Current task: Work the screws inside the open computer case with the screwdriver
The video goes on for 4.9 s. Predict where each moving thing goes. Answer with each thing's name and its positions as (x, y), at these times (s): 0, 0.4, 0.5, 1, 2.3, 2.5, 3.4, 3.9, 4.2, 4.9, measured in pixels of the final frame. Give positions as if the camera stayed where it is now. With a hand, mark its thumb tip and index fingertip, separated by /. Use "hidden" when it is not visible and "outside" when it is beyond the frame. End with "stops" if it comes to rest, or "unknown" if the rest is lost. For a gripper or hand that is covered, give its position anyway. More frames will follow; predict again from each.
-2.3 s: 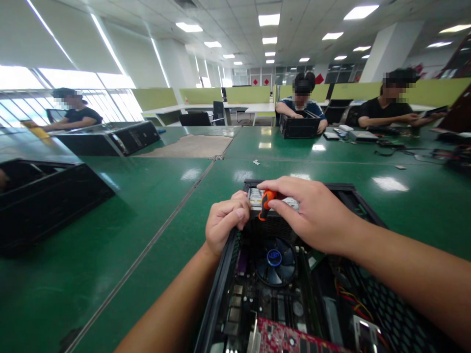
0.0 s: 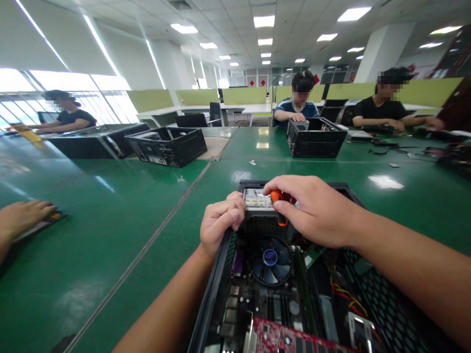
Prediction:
orange and black screwdriver: (280, 214) (278, 206) (277, 202) (276, 202) (292, 204) (290, 209) (285, 242) stops
right hand: (277, 202)/(264, 201) (276, 205)/(263, 204) (276, 205)/(263, 204) (276, 205)/(263, 203) (281, 206)/(290, 206) (293, 203)/(280, 200) (293, 234)/(268, 236) (296, 236)/(268, 240) stops

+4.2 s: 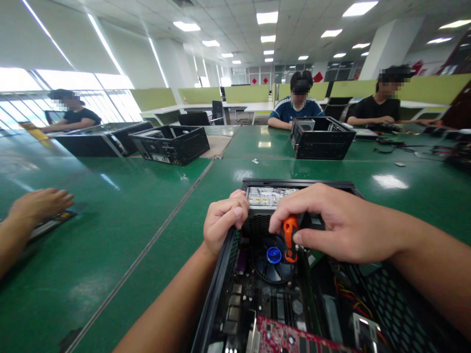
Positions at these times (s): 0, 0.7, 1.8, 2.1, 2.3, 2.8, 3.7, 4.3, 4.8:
orange and black screwdriver: (290, 241) (290, 241) (288, 244) (263, 237) (257, 236) (259, 238) (265, 204) (264, 212) (260, 208)
right hand: (299, 236)/(273, 238) (302, 237)/(272, 236) (296, 246)/(271, 236) (270, 233)/(250, 222) (265, 236)/(241, 226) (265, 238)/(246, 231) (274, 202)/(258, 191) (269, 210)/(253, 203) (267, 206)/(259, 195)

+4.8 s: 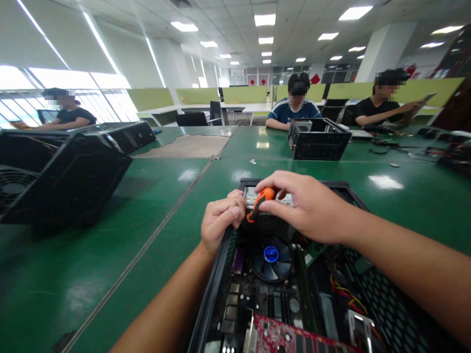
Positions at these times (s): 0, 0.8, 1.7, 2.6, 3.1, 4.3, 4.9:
orange and black screwdriver: (257, 208) (287, 209) (286, 205) (282, 235) (284, 241) (272, 238) (258, 233)
right hand: (264, 206)/(256, 195) (287, 201)/(274, 197) (281, 209)/(281, 201) (289, 229)/(272, 230) (294, 238)/(275, 239) (279, 231)/(256, 224) (263, 231)/(240, 221)

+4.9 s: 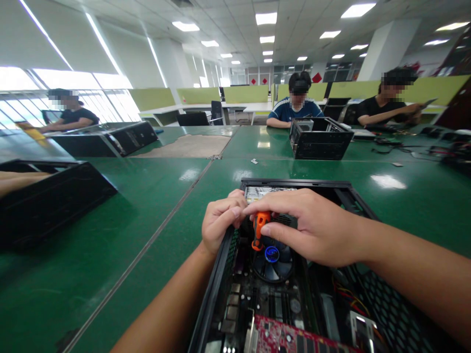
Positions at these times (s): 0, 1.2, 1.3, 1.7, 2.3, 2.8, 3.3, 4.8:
orange and black screwdriver: (258, 233) (261, 206) (260, 209) (260, 210) (261, 210) (273, 199) (302, 186) (292, 213)
right hand: (264, 231)/(240, 221) (266, 201)/(251, 190) (265, 204)/(250, 192) (264, 206)/(248, 196) (258, 216)/(255, 212) (280, 181)/(278, 184) (302, 175)/(288, 159) (290, 204)/(283, 205)

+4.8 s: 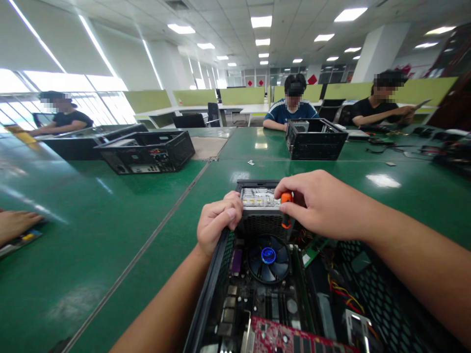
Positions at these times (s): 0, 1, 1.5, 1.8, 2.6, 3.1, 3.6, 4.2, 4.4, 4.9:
orange and black screwdriver: (286, 214) (288, 214) (289, 213) (287, 208) (283, 236) (282, 239) (286, 239) (283, 245) (286, 243) (257, 234)
right hand: (285, 206)/(278, 206) (288, 207)/(279, 210) (289, 204)/(279, 206) (280, 207)/(278, 209) (288, 229)/(271, 235) (287, 235)/(269, 240) (295, 236)/(274, 240) (284, 245)/(270, 245) (272, 269)/(272, 251) (262, 236)/(238, 225)

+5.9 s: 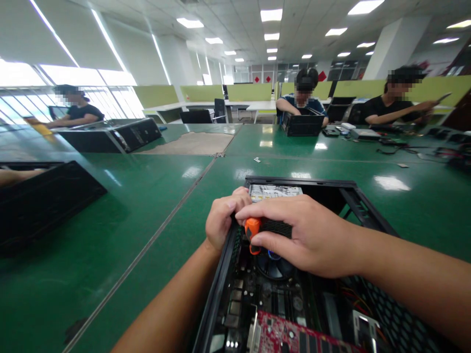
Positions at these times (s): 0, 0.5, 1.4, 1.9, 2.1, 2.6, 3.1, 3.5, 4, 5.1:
orange and black screwdriver: (253, 236) (255, 235) (268, 204) (265, 204) (266, 203) (276, 202) (294, 208) (294, 207) (294, 208) hidden
right hand: (255, 241)/(235, 232) (253, 247)/(242, 234) (271, 203)/(256, 190) (267, 201)/(253, 190) (262, 205)/(255, 196) (284, 196)/(265, 186) (297, 201)/(281, 200) stops

